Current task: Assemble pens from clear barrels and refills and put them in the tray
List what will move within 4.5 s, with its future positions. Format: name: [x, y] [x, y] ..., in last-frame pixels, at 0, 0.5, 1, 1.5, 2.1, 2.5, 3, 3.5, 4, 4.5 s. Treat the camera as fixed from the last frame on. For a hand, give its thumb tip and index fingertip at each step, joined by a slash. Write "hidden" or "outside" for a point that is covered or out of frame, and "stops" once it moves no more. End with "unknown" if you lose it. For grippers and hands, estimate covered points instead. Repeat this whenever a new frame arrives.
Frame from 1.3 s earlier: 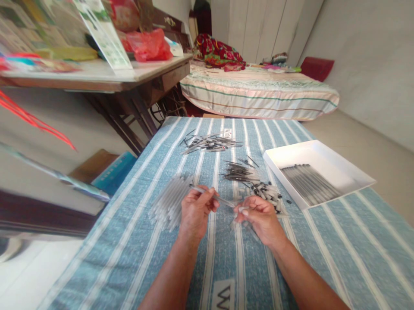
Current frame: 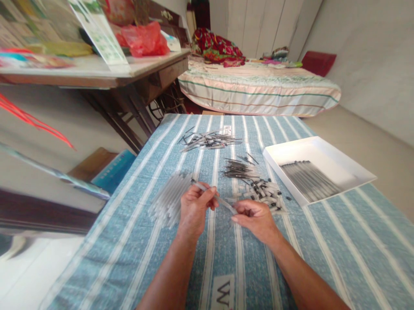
clear pen with black end plug: [215, 196] [218, 197] [220, 198] [221, 197] [223, 193] [317, 157] [320, 171] [322, 172] hidden hidden
left hand: [217, 189]/[211, 190] [223, 192]/[219, 195] [225, 192]/[222, 198] [227, 193]/[224, 199] [230, 192]/[230, 199] [236, 201]/[233, 200] [235, 201]/[232, 201] [228, 199]/[226, 199] [206, 191]/[207, 190] [209, 199]/[206, 196]
right hand: [233, 219]/[234, 212] [235, 215]/[235, 216] [235, 211]/[234, 216] [236, 211]/[237, 219] [242, 205]/[240, 207] [328, 167]/[329, 168] [328, 176]/[329, 181] [328, 177]/[335, 185] [275, 190]/[275, 196] [253, 200]/[253, 207]

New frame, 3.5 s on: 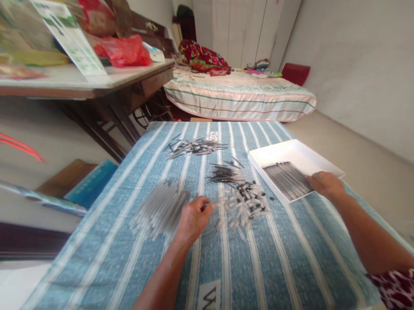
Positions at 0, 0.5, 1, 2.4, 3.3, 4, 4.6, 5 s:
clear pen barrel, fitted with black end plug: hidden hidden hidden [200, 205] [206, 208] [204, 194] [206, 199] [205, 201]
left hand: [214, 205]/[212, 206] [192, 199]/[193, 198] [195, 207]/[192, 204] [203, 205]/[204, 208] [210, 209]/[211, 211] [206, 199]/[206, 196] [210, 200]/[209, 199] [209, 201]/[209, 194]
right hand: [307, 177]/[313, 184] [258, 193]/[259, 199] [238, 204]/[239, 211] [235, 183]/[233, 184] [224, 195]/[227, 197] [230, 195]/[227, 197] [227, 200]/[227, 201] [234, 198]/[234, 198]

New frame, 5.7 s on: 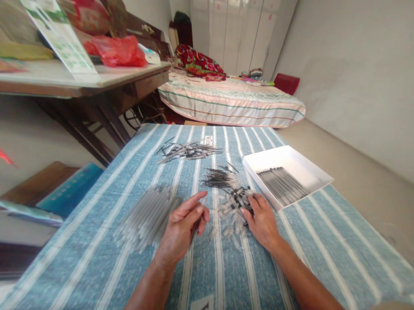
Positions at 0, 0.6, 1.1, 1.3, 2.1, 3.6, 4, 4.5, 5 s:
clear pen barrel, fitted with black end plug: [196, 226] hidden hidden hidden [213, 215] [216, 219] stops
left hand: [203, 208]/[207, 194] [206, 210]/[209, 198] [207, 211]/[211, 201] [209, 213]/[213, 204] [217, 218]/[221, 206] [222, 224]/[224, 220] [221, 224]/[224, 221] stops
right hand: [244, 208]/[247, 197] [211, 227]/[213, 213] [247, 197]/[246, 200] [244, 202]/[245, 204] [227, 207]/[225, 218] [225, 214]/[223, 218] [227, 215]/[229, 215] [228, 212]/[228, 219] [227, 217]/[224, 219]

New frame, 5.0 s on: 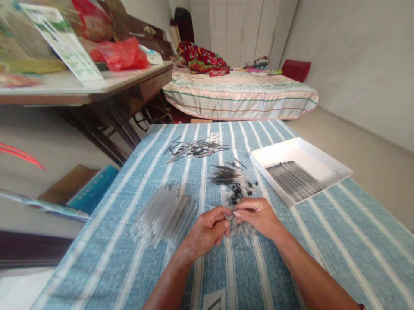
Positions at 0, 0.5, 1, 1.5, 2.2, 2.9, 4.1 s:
left hand: [230, 223]/[232, 219] [230, 225]/[233, 222] [231, 226]/[235, 224] [232, 226]/[234, 226] [232, 228]/[233, 230] [232, 230]/[233, 231] [220, 213]/[218, 214]
right hand: [235, 213]/[232, 215] [234, 216]/[231, 221] [233, 219]/[233, 221] [233, 217]/[238, 226] [230, 220]/[239, 228] [233, 219]/[241, 229] [240, 225]/[248, 231]

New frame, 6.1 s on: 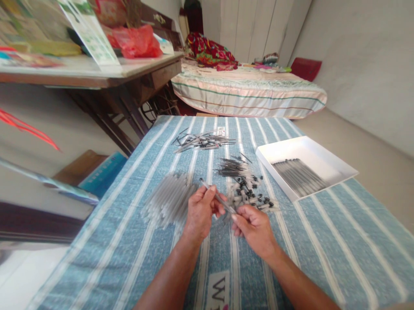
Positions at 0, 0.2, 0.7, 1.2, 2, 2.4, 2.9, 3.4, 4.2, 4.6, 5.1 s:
clear pen barrel, fitted with black end plug: [219, 198] [219, 199] [221, 192] [268, 178] [310, 168] [311, 169] [313, 170] hidden hidden hidden hidden
left hand: [218, 188]/[217, 193] [219, 188]/[217, 194] [218, 185]/[218, 192] [230, 190]/[229, 193] [234, 197]/[232, 200] [231, 197]/[230, 199] [226, 196]/[225, 198] [205, 192]/[206, 193] [200, 200]/[198, 205] [203, 199]/[202, 204] [213, 192]/[211, 196]
right hand: [233, 216]/[236, 223] [231, 216]/[235, 222] [234, 214]/[238, 220] [275, 187]/[273, 192] [314, 177]/[314, 182] [318, 178]/[318, 183] [289, 186]/[287, 188] [248, 185]/[248, 185] stops

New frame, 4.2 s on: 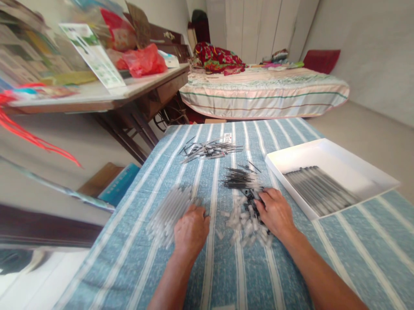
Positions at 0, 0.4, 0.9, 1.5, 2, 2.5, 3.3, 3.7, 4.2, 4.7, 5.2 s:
clear empty pen barrel: hidden hidden [214, 224] [218, 241] [223, 236] [226, 229] [213, 209] [208, 204] [207, 205] [209, 206] [210, 207]
black ink refill: hidden hidden hidden hidden hidden hidden [249, 186] [258, 195] [268, 220] stops
left hand: [205, 216]/[204, 220] [208, 215]/[208, 220] [217, 209]/[216, 213] [225, 214]/[223, 215] [225, 215]/[224, 213] [221, 212]/[216, 214] [203, 204]/[196, 205] [198, 202]/[192, 204] [202, 203]/[196, 204] [203, 203]/[197, 203] [205, 203]/[200, 204]
right hand: [257, 200]/[257, 198] [257, 199]/[256, 198] [258, 200]/[255, 197] [252, 207]/[250, 205] [251, 208]/[250, 206] [253, 203]/[252, 207] [259, 204]/[256, 207] [271, 209]/[270, 214] [283, 223]/[286, 232] stops

